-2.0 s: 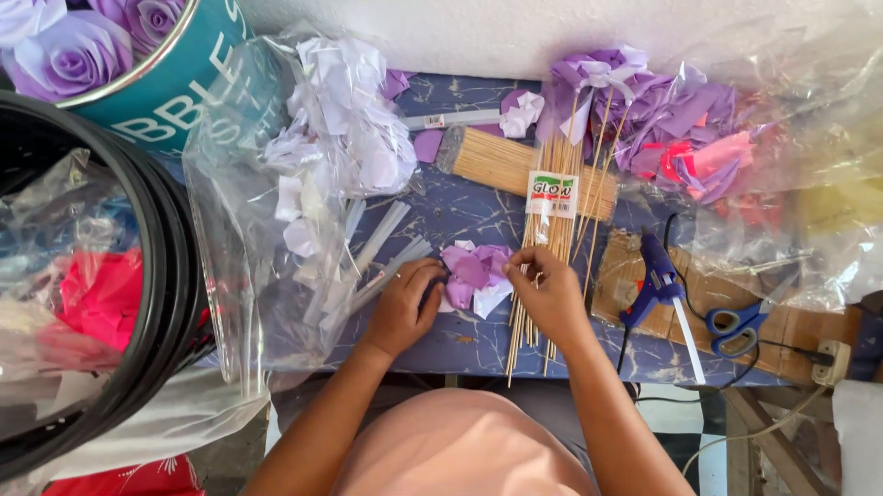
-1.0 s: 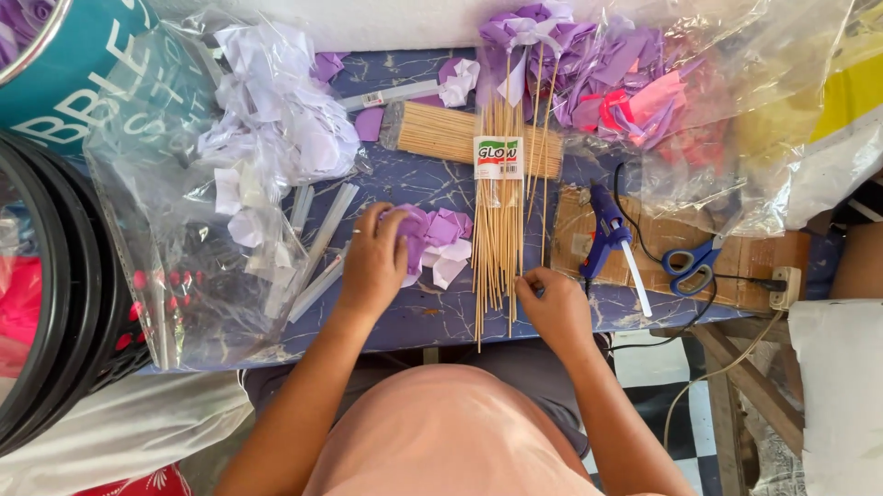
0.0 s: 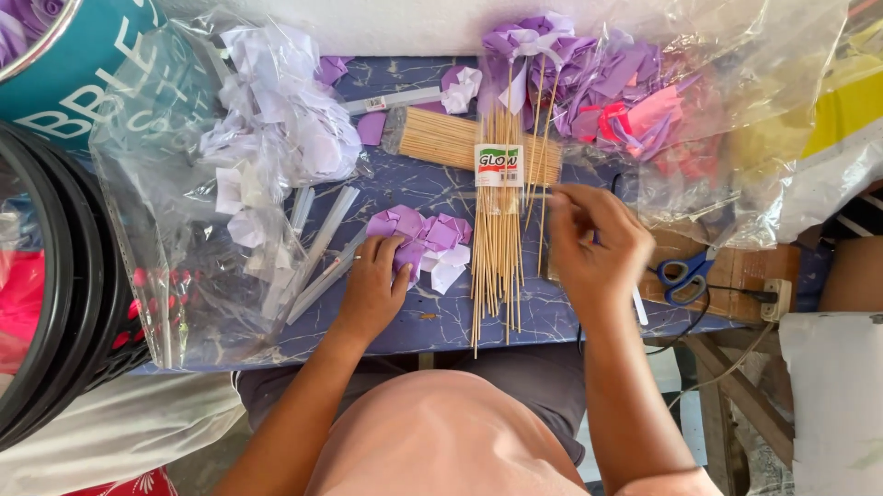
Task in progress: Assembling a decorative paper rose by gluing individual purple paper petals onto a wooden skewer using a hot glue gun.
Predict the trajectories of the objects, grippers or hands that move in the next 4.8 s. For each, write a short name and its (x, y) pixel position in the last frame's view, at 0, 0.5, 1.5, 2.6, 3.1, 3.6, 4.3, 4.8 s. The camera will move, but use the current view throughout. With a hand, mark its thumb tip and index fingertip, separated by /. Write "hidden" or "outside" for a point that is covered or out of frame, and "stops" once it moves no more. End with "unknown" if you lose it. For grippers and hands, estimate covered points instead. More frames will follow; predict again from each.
blue hot glue gun: (604, 230) (604, 230) (604, 230) (497, 279) (487, 280) (480, 298) (611, 226) (611, 229)
wooden skewer: (531, 192) (513, 186) (517, 246) hidden hidden hidden hidden (509, 233)
purple paper petal: hidden hidden (403, 247) (427, 251) (430, 259) (434, 253) (424, 252) (424, 256)
left hand: (406, 264)/(402, 240) (399, 259)/(398, 242) (394, 250)/(394, 250) (421, 259)/(418, 257) (429, 261)/(430, 260) (429, 262)/(429, 261) (414, 262)/(410, 257) (415, 260)/(408, 257)
right hand: (563, 197)/(554, 193) (566, 188)/(564, 185) (524, 249)/(523, 247) (489, 280)/(500, 292) (480, 281)/(499, 297) (473, 299)/(495, 324) (589, 247)/(628, 248) (506, 193)/(506, 191)

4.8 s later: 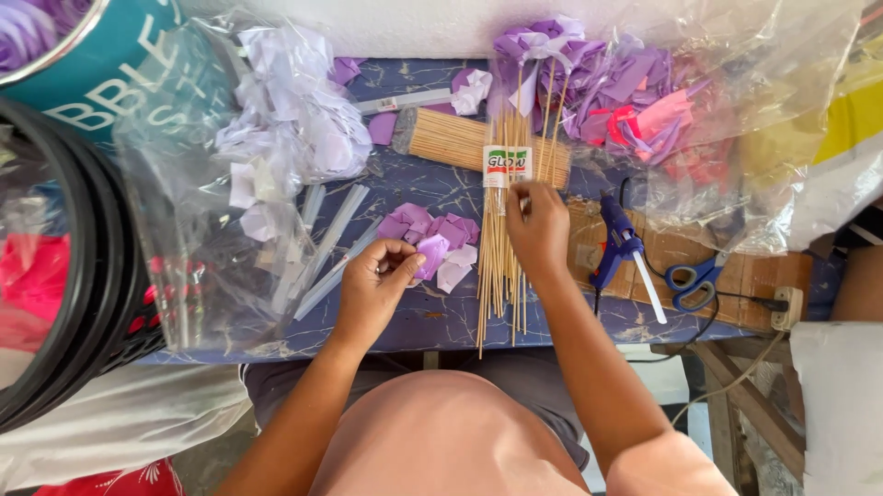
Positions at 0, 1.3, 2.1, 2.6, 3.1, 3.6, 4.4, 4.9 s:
wooden skewer: (515, 234) (504, 252) (513, 269) (519, 286) (519, 287) (505, 288) (471, 291) (471, 291)
purple paper petal: (430, 254) (412, 240) (434, 243) (434, 243) (429, 238) (435, 240) (417, 232) (419, 225)
left hand: (421, 258)/(415, 254) (406, 232)/(406, 235) (428, 266)/(434, 255) (425, 260)/(428, 257) (425, 253)/(427, 248) (439, 253)/(444, 247) (436, 247)/(432, 249) (431, 240)/(434, 245)
right hand: (513, 194)/(513, 193) (463, 259)/(463, 256) (470, 266)/(469, 262) (465, 269)/(460, 270) (449, 255)/(446, 258) (459, 258)/(452, 256) (458, 269)/(440, 278) (464, 268)/(442, 279)

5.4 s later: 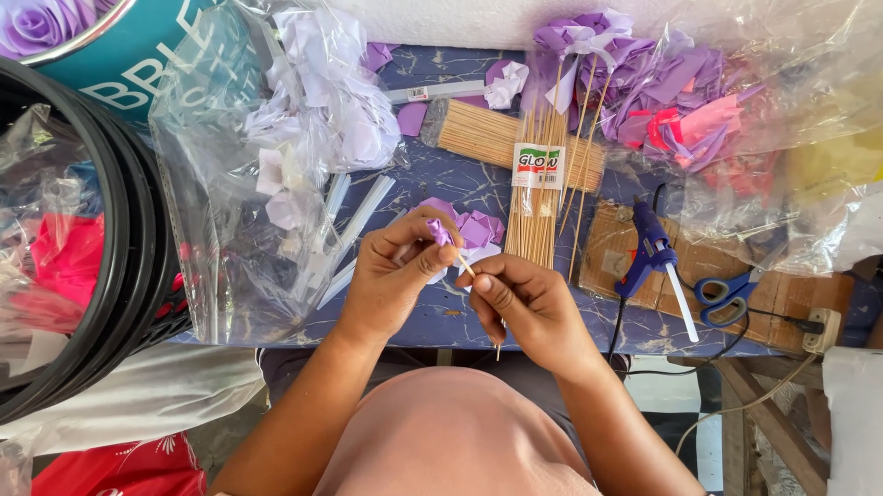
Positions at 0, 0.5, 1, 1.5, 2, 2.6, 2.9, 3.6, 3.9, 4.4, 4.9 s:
blue hot glue gun: (653, 240) (653, 240) (653, 240) (653, 240) (653, 240) (655, 245) (556, 273) (506, 278) (502, 289) (667, 228) (664, 234)
wooden skewer: (497, 300) (499, 299) (497, 308) (536, 241) (529, 237) stops
purple paper petal: (439, 231) (447, 236) (466, 245) (539, 153) stops
purple paper petal: hidden hidden hidden (429, 224) (436, 221) (458, 222) (449, 231) (457, 241) (454, 242) (451, 237) (451, 246)
left hand: (457, 249)/(454, 250) (468, 254)/(457, 252) (465, 252)/(466, 264) (397, 263)/(402, 291) (437, 236)/(431, 234) (452, 223)/(450, 218) (445, 236)/(439, 234) (453, 242)/(451, 245) (446, 243)/(447, 244) (440, 243)/(438, 243) (436, 239)/(432, 240)
right hand: (482, 277)/(461, 288) (484, 280)/(466, 286) (493, 285)/(475, 297) (545, 201)/(543, 204) (586, 289)/(575, 293) (616, 239)/(622, 263) (548, 278)/(558, 288) (506, 277)/(525, 302) (499, 292)/(524, 313) (647, 241)/(642, 258) (557, 259)/(557, 262)

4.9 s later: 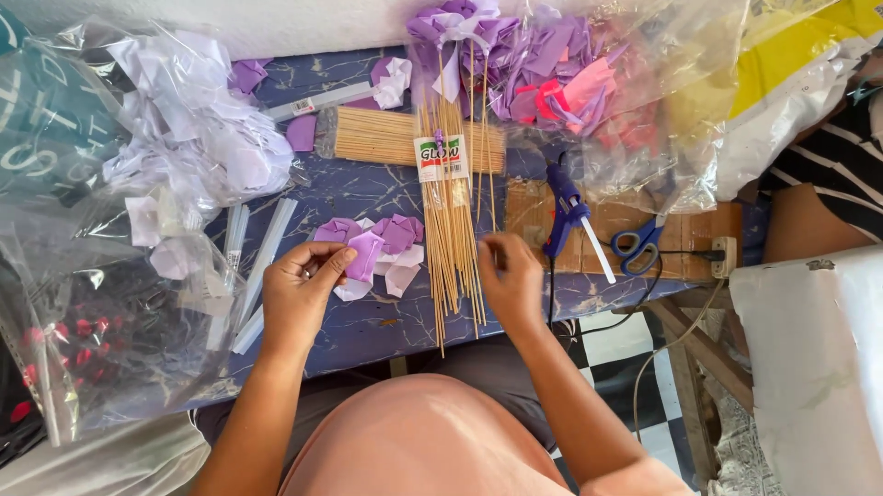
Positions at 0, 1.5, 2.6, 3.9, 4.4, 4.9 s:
wooden skewer: (450, 227) (417, 305) (409, 310) (414, 299) (418, 294) (458, 236)
purple paper petal: (439, 139) (362, 244) hidden hidden hidden hidden
purple paper petal: (363, 255) (355, 249) (360, 239) (370, 216) (378, 215) (435, 156)
left hand: (349, 251)/(346, 252) (358, 225)/(361, 228) (376, 243)/(368, 217) (371, 230)/(340, 164) (385, 241)/(334, 159) (365, 295)/(361, 277)
right hand: (481, 243)/(481, 246) (406, 294)/(404, 295) (402, 291)/(398, 293) (413, 269)/(407, 278) (422, 286)/(421, 288) (465, 224)/(467, 218)

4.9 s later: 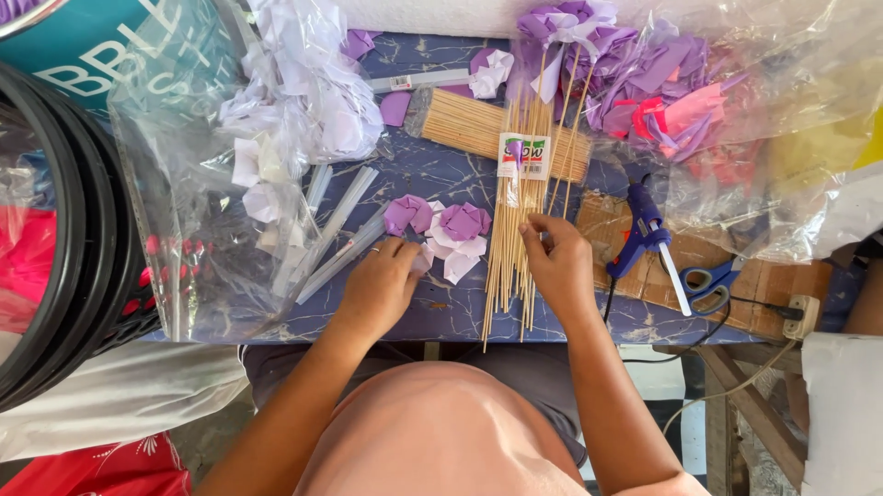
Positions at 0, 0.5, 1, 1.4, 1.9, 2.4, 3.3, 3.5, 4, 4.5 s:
blue hot glue gun: (647, 220) (643, 222) (583, 245) (484, 271) (498, 268) (503, 262) (525, 274) (635, 236) stops
pale lavender paper petal: (419, 258) (414, 248) (416, 241) (407, 220) (429, 233) (440, 237) (433, 230) (426, 230) (411, 229) (401, 230)
left hand: (415, 274)/(415, 255) (402, 259)/(408, 235) (417, 258)/(414, 243) (401, 230)/(415, 233) (421, 245)/(421, 242) (434, 251)/(433, 250) (429, 242)/(425, 240) (420, 241)/(414, 235) (402, 233)/(401, 226) (393, 240)/(388, 232)
right hand: (529, 225)/(532, 219) (622, 263)/(643, 268) (567, 249)/(576, 265) (481, 278)/(497, 285) (496, 273)/(515, 290) (494, 263)/(514, 290) (509, 282)/(533, 286) (627, 239)/(627, 265) (557, 273)/(562, 283) (525, 206)/(522, 208)

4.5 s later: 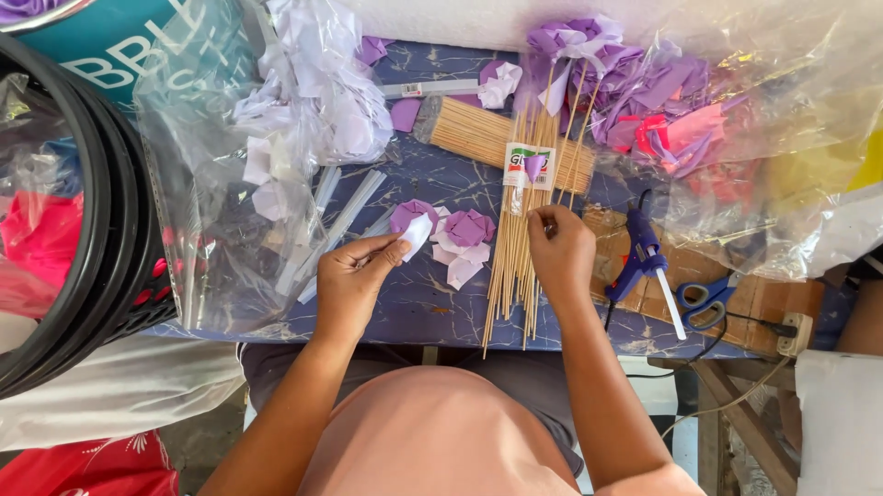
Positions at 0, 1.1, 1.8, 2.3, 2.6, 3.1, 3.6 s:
wooden skewer: (531, 248) (492, 308) stops
purple paper petal: (533, 167) (469, 234) stops
pale lavender paper petal: (415, 234) (463, 245) (465, 243) stops
left hand: (408, 243)/(403, 235) (467, 219)/(459, 235) (451, 232)/(454, 208) (454, 255)/(449, 197) (469, 259)/(450, 192) (482, 246)/(455, 200) (490, 275)/(476, 192)
right hand: (536, 216)/(533, 218) (487, 286)/(489, 286) (488, 285)/(490, 286) (487, 285)/(487, 287) (489, 283)/(490, 285) (487, 287)/(489, 286) (489, 294)/(490, 297)

